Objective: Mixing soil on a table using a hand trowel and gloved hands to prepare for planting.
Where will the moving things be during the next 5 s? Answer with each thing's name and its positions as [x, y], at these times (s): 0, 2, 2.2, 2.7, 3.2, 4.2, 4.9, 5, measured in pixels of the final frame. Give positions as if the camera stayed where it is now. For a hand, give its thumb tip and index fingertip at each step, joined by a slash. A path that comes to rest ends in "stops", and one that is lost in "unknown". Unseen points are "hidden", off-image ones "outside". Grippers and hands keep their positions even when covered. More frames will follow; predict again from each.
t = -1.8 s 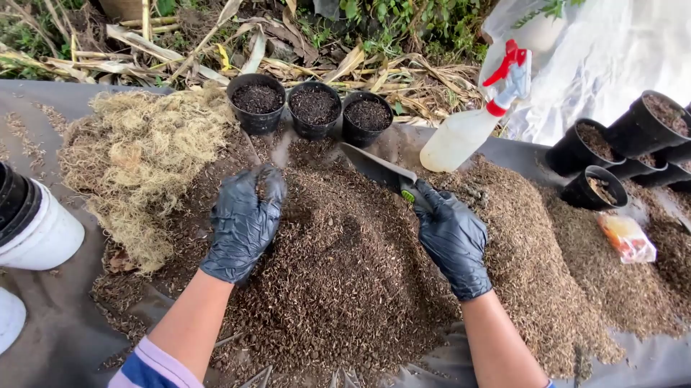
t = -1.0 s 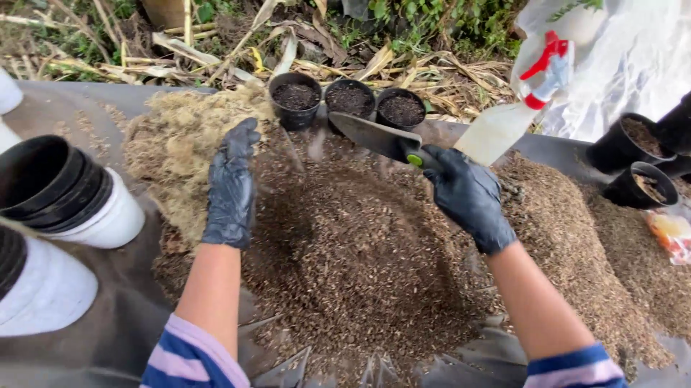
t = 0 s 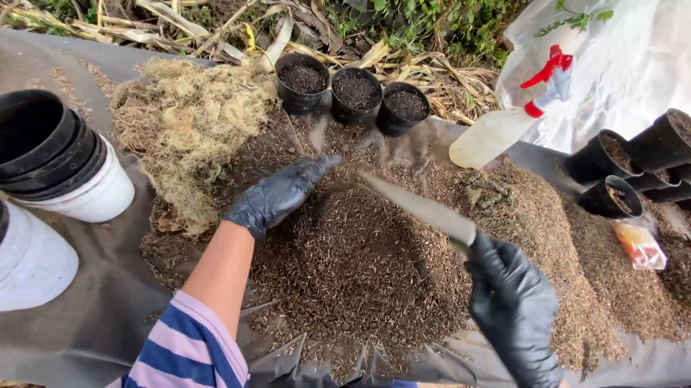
metal hand trowel with green and black handle: [445, 222] [487, 254] [479, 252] [484, 251] [395, 147] [406, 151] [447, 175] [478, 193]
mound of dark soil mixed with husks: [354, 261] [371, 257] [358, 254] [370, 263] [350, 250] [354, 247] [368, 263] [370, 261]
left hand: [321, 163]/[346, 156] [300, 138]/[311, 121] [294, 136]/[299, 144] [350, 142]/[378, 144] [272, 140]/[264, 129] [307, 169]/[298, 167] [339, 188]/[338, 166] [361, 197]/[369, 173]
right hand: [475, 261]/[476, 229] [497, 292]/[511, 270] [496, 297]/[503, 271] [494, 291]/[511, 265] [417, 181]/[412, 160] [415, 175]/[419, 159] [470, 211]/[474, 184] [492, 234]/[500, 200]

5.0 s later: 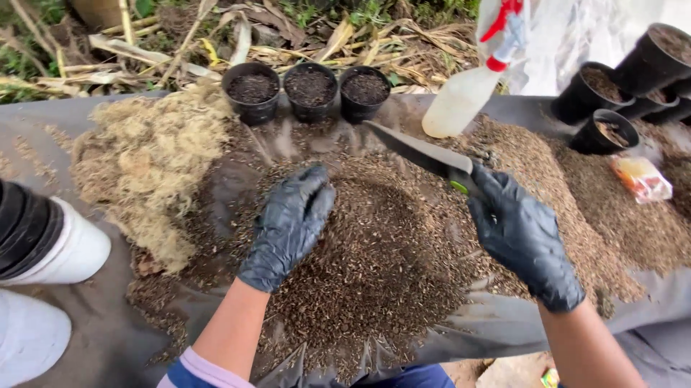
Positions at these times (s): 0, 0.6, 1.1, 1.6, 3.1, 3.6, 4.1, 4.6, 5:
metal hand trowel with green and black handle: [445, 164] [412, 197] [482, 298] [438, 313] [429, 156] [359, 158] [400, 192] [418, 158] [353, 162]
mound of dark soil mixed with husks: [351, 257] [336, 262] [342, 254] [346, 245] [347, 254] [345, 245] [350, 261] [347, 249] [341, 257]
left hand: [329, 195]/[332, 169] [318, 220]/[352, 200] [295, 180]/[318, 167] [289, 175]/[320, 172] [265, 186]/[286, 171] [240, 161]/[260, 157] [286, 186]/[296, 178] [274, 200]/[281, 196] [246, 162]/[249, 156]
right hand: [467, 202]/[468, 165] [441, 236]/[442, 203] [515, 302]/[504, 283] [482, 306]/[454, 287] [451, 165]/[443, 159] [373, 176]/[371, 163] [431, 193]/[422, 182] [433, 175]/[430, 159] [362, 176]/[365, 167]

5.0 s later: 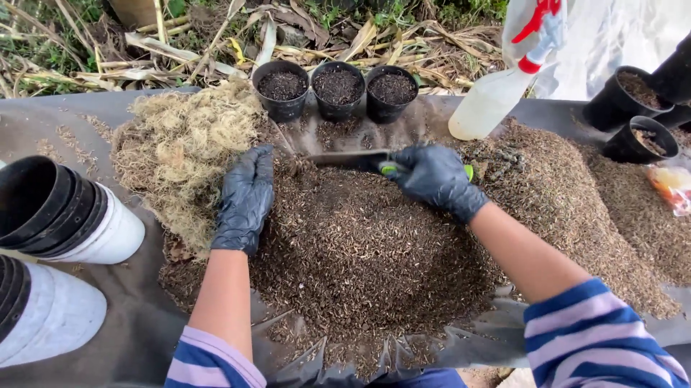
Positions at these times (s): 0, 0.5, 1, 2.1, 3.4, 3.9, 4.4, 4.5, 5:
metal hand trowel with green and black handle: [378, 161] [441, 175] [449, 272] [402, 227] [389, 144] [429, 174] [496, 236] [525, 225] [483, 204]
left hand: [274, 155]/[277, 150] [328, 171]/[322, 177] [329, 201]/[337, 186] [259, 190]/[296, 166] [268, 149]/[271, 151] [303, 166]/[309, 163] [347, 219]/[354, 182] [344, 220]/[353, 182] [319, 176]/[316, 154]
right hand: [386, 174]/[389, 165] [457, 193]/[459, 175] [475, 286]/[473, 267] [425, 244]/[422, 229] [402, 156]/[400, 143] [444, 183]/[445, 169] [513, 248]/[522, 239] [533, 245]/[538, 230] [497, 232]/[496, 212]

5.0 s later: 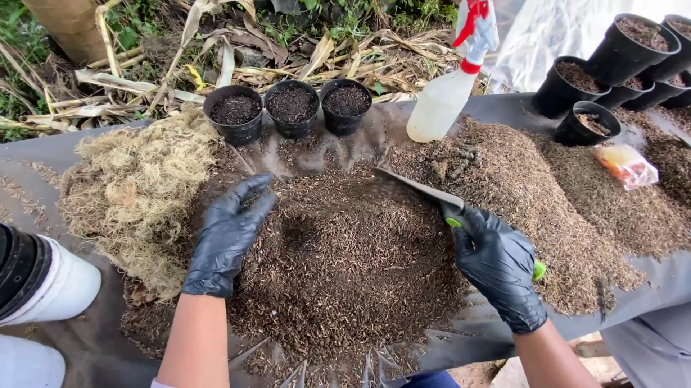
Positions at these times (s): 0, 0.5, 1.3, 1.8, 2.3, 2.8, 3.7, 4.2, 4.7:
metal hand trowel with green and black handle: [445, 205] [379, 234] [468, 248] [431, 219] [432, 334] [399, 233] [432, 188] [420, 196] [432, 167]
left hand: [277, 200]/[273, 177] [265, 198]/[284, 194] [230, 225]/[241, 223] [249, 174]/[259, 169] [235, 181]/[273, 180] [241, 187]/[252, 177] [276, 191]/[267, 169] [261, 195]/[256, 180] [264, 197]/[257, 179]
right hand: [461, 230]/[458, 210] [422, 242]/[414, 228] [476, 279]/[490, 263] [445, 244]/[463, 226] [439, 343]/[432, 301] [418, 242]/[423, 235] [448, 199]/[454, 195] [427, 222]/[443, 189] [442, 187]/[452, 179]

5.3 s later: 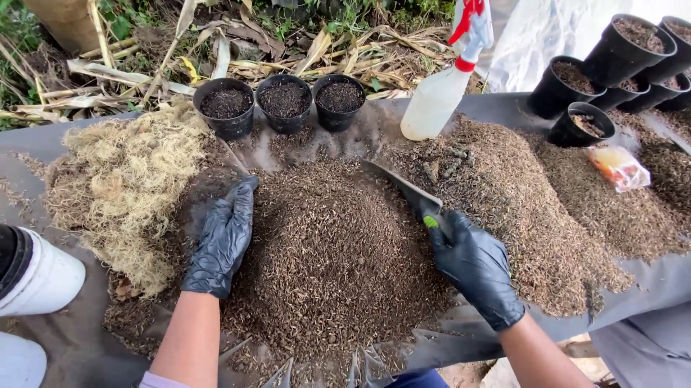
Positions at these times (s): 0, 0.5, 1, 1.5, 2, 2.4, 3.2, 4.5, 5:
metal hand trowel with green and black handle: [423, 205] [379, 159] [364, 166] [333, 166] [401, 166] [410, 165] [410, 167] [403, 338] [400, 229]
mound of dark soil mixed with husks: [333, 257] [332, 261] [333, 266] [336, 263] [343, 262] [341, 268] [338, 263] [329, 257] [319, 268]
left hand: [261, 182]/[257, 182] [251, 183]/[258, 179] [237, 165]/[260, 162] [211, 197]/[222, 182] [339, 219]/[337, 184] [357, 244]/[367, 220] [288, 213]/[290, 191] [247, 182]/[287, 180] [242, 172]/[277, 173]
right hand: [433, 229]/[442, 226] [392, 176]/[394, 168] [384, 184]/[383, 167] [354, 180]/[352, 168] [419, 183]/[420, 166] [427, 183]/[430, 170] [422, 185]/[428, 167] [443, 328]/[445, 315] [423, 245]/[421, 232]

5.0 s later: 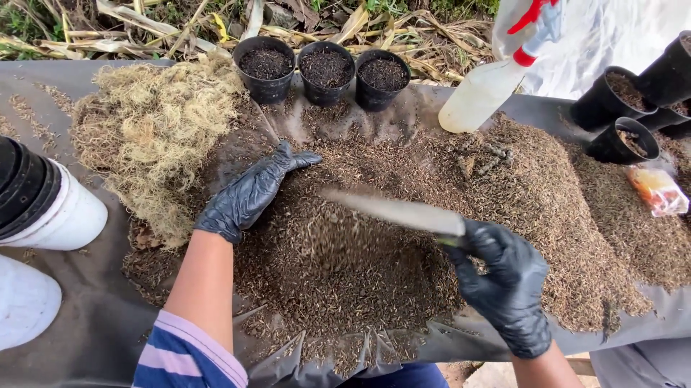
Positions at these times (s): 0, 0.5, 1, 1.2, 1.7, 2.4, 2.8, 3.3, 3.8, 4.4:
metal hand trowel with green and black handle: [432, 221] [440, 152] [399, 154] [400, 132] [379, 153] [464, 165] [456, 178] [381, 325] [470, 212] [458, 214]
mound of dark soil mixed with husks: [345, 248] [354, 245] [349, 247] [350, 243] [355, 250] [367, 255] [359, 257] [351, 238] [339, 245] [345, 245]
left hand: [282, 138]/[314, 144] [300, 160]/[304, 168] [267, 133]/[279, 147] [266, 127]/[277, 136] [280, 150]/[289, 143] [343, 211]/[372, 188] [314, 153]/[310, 150] [270, 146]/[288, 147] [274, 143]/[288, 151] [283, 154]/[284, 151]
right hand: [454, 241]/[456, 227] [450, 168]/[455, 157] [415, 177]/[418, 157] [417, 152]/[413, 136] [403, 177]/[401, 154] [472, 183]/[484, 169] [464, 198]/[478, 179] [415, 331]/[408, 310] [487, 254]/[494, 232] [475, 258]/[474, 242]

